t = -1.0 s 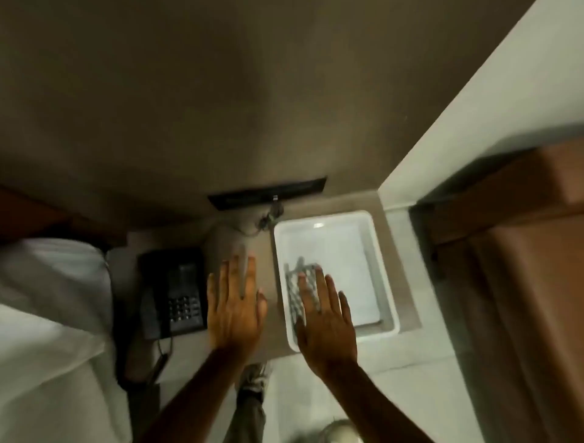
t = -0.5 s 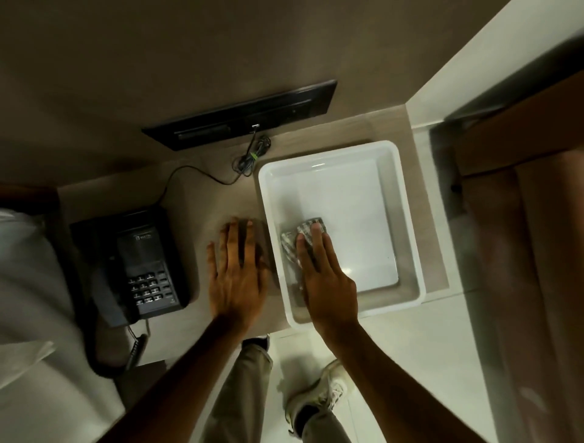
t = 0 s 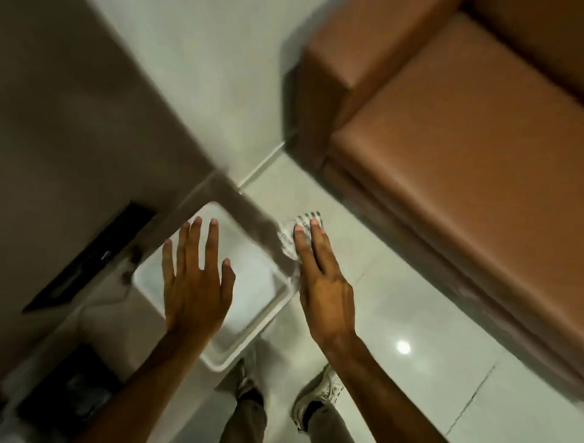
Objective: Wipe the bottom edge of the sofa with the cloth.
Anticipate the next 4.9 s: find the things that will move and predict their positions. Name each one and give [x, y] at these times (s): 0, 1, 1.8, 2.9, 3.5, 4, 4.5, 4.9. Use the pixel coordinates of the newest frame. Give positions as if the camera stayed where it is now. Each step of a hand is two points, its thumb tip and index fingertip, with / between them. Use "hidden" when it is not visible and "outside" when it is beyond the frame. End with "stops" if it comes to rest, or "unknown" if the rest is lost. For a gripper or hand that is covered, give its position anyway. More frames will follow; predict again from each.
checkered cloth: [299, 235] [473, 311] [517, 335] [536, 361] [557, 376] [537, 352] [476, 296] [468, 292]
left hand: [225, 255]/[207, 220] outside outside outside outside outside outside [562, 339]/outside
right hand: [308, 278]/[302, 225] [481, 327]/[474, 329] [519, 338]/[517, 349] [542, 367]/[533, 370] [567, 380]/[553, 380] [541, 352]/[539, 363] [482, 294]/[478, 304] [472, 293]/[467, 305]

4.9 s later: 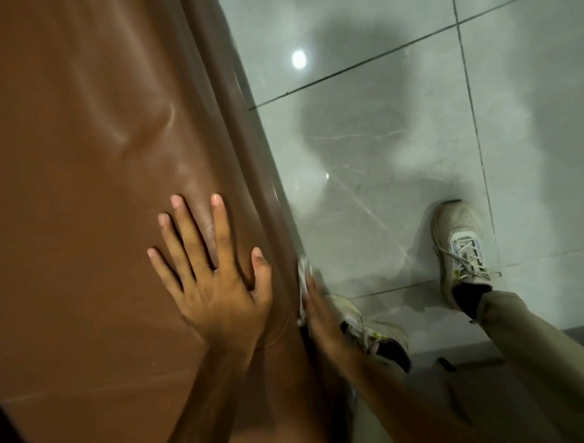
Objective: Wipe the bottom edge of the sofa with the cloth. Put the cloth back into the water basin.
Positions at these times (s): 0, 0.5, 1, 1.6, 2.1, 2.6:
checkered cloth: [304, 288] [285, 244] [294, 266] outside outside outside
left hand: [249, 248]/[206, 203] [185, 79]/[112, 2] [185, 80]/[130, 31] outside outside outside
right hand: [302, 289]/[310, 263] [280, 249]/[289, 221] [293, 254]/[294, 240] outside outside outside

